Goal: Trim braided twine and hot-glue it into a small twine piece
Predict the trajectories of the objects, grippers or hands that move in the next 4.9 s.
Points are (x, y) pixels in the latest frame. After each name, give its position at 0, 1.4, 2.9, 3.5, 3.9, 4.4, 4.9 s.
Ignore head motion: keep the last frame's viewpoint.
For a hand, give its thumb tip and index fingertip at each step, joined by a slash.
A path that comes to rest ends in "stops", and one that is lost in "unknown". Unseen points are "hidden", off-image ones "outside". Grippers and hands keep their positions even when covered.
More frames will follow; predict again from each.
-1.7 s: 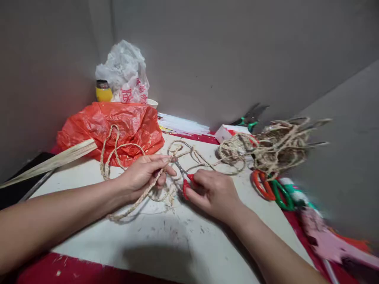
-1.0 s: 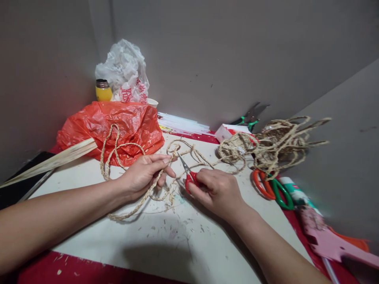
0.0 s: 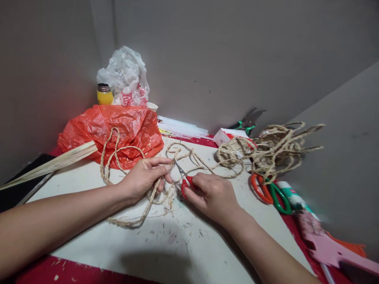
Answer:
small red-handled scissors: (184, 177) (207, 141) (198, 159) (182, 174) (180, 172) (183, 169) (202, 151)
long braided twine strand: (160, 178) (177, 176) (177, 163) (166, 162) (165, 162) (162, 162) (180, 175)
left hand: (218, 165)/(220, 161) (231, 180)/(221, 180) (218, 165)/(220, 165) (212, 158)/(210, 158) (209, 158)/(209, 157) (204, 155)/(209, 158) (223, 172)/(224, 169)
right hand: (231, 183)/(239, 191) (257, 142)/(260, 152) (233, 161)/(230, 166) (228, 177)/(238, 186) (225, 175)/(233, 185) (226, 172)/(235, 185) (244, 155)/(238, 159)

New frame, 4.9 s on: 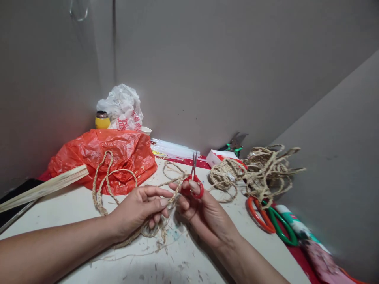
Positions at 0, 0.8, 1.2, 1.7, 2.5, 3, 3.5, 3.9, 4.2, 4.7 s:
small red-handled scissors: (194, 175) (228, 161) (239, 161) (247, 159) (180, 200) (189, 189) (184, 187) (199, 176) (220, 166) (221, 167)
long braided twine strand: (171, 202) (176, 202) (181, 204) (181, 205) (159, 200) (164, 196) (174, 204) (176, 201) (181, 199) (185, 210)
left hand: (215, 198)/(217, 195) (217, 203)/(223, 213) (219, 214)/(227, 219) (218, 216)/(225, 215) (207, 191)/(209, 183) (210, 192)/(213, 184) (222, 207)/(214, 216) (221, 205)/(221, 219) (219, 207)/(220, 224) (226, 232)/(219, 233)
right hand: (234, 180)/(230, 184) (275, 161)/(269, 169) (286, 159)/(279, 168) (292, 159)/(280, 166) (229, 205)/(234, 206) (227, 191)/(232, 205) (223, 192)/(221, 194) (243, 181)/(243, 190) (266, 168)/(263, 176) (265, 172)/(268, 180)

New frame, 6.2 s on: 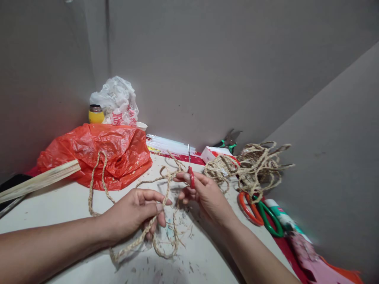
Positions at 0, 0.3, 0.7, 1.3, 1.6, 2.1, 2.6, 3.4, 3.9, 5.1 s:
small red-handled scissors: (191, 169) (179, 190) (170, 195) (170, 191) (170, 193) (178, 186) (190, 174) (193, 175) (192, 176) (195, 174)
long braided twine strand: (166, 197) (146, 196) (143, 202) (142, 202) (143, 203) (164, 198) (171, 200) (168, 202) (165, 203) (173, 202)
left hand: (213, 202)/(214, 205) (201, 182)/(202, 179) (200, 182)/(199, 175) (201, 183)/(200, 177) (202, 182)/(201, 176) (211, 196)/(216, 202) (214, 202)/(215, 204) (205, 212)/(206, 210) (207, 215)/(207, 205) (217, 205)/(212, 221)
right hand: (228, 172)/(224, 176) (225, 192)/(230, 199) (219, 199)/(227, 201) (219, 194)/(227, 204) (219, 197)/(227, 204) (213, 188)/(210, 190) (224, 181)/(229, 187) (226, 178)/(227, 184) (225, 179)/(224, 183) (229, 175)/(229, 181)

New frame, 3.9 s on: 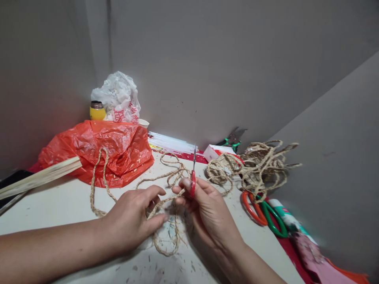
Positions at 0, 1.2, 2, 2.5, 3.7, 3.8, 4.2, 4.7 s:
small red-handled scissors: (194, 174) (197, 172) (209, 164) (216, 159) (204, 167) (188, 181) (172, 192) (172, 189)
long braided twine strand: (166, 201) (175, 200) (179, 199) (181, 203) (152, 186) stops
left hand: (209, 213)/(209, 204) (219, 204)/(214, 220) (219, 202)/(213, 213) (223, 212)/(216, 224) (202, 180)/(201, 182) (201, 179)/(200, 180) (201, 177)/(200, 176) (201, 179)/(200, 176)
right hand: (228, 178)/(227, 181) (232, 174)/(232, 179) (244, 166)/(243, 172) (251, 162)/(250, 166) (239, 170)/(242, 179) (230, 186)/(237, 195) (222, 196)/(228, 195) (221, 195)/(231, 202)

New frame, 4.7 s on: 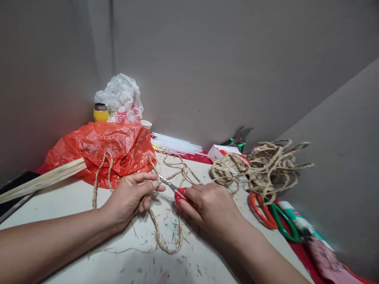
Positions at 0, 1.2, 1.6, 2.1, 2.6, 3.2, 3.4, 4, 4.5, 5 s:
small red-handled scissors: (176, 190) (177, 190) (191, 175) (186, 180) (200, 174) (223, 164) (218, 164) (206, 169) (201, 173) (227, 162)
long braided twine strand: (154, 188) (151, 195) (161, 186) (170, 203) (180, 202) (186, 203) (187, 202) (163, 195) (175, 202) (174, 187)
left hand: (204, 180)/(203, 177) (204, 185)/(204, 180) (209, 187)/(209, 184) (213, 205)/(213, 201) (221, 209)/(217, 220) (221, 208)/(221, 224) (224, 207)/(223, 222) (210, 193)/(214, 186) (222, 204)/(216, 207) (206, 189)/(192, 198)
right hand: (225, 197)/(235, 203) (226, 194)/(234, 200) (224, 182)/(225, 195) (228, 179)/(224, 195) (237, 173)/(236, 187) (258, 164)/(257, 177) (256, 163)/(257, 176) (244, 165)/(240, 176) (248, 171)/(239, 171) (288, 156)/(272, 162)

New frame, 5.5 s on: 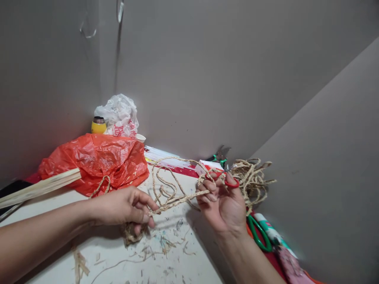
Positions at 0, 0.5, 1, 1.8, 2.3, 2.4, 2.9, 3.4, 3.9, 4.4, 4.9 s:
small red-handled scissors: (225, 176) (256, 175) (265, 180) (210, 182) (212, 177) (211, 178) (203, 178) (165, 209) (164, 208) (167, 205) (168, 203)
long braided twine strand: (172, 204) (176, 186) (154, 168) (169, 212) (173, 213) (173, 214) (151, 195) (149, 191) stops
left hand: (203, 219)/(202, 214) (199, 191)/(198, 199) (152, 150)/(157, 147) (210, 214)/(208, 222) (213, 225)/(208, 231) (212, 226)/(212, 228) (199, 195)/(200, 194) (197, 190)/(196, 188) (197, 191)/(197, 190) (197, 189)/(197, 186) (197, 189)/(197, 186)
right hand: (269, 171)/(260, 176) (311, 166)/(300, 171) (329, 169)/(320, 175) (257, 182)/(245, 186) (255, 178)/(243, 181) (254, 178)/(241, 181) (233, 180)/(236, 190) (209, 214)/(215, 211) (209, 213)/(217, 215) (211, 209)/(216, 212) (213, 205)/(219, 211)

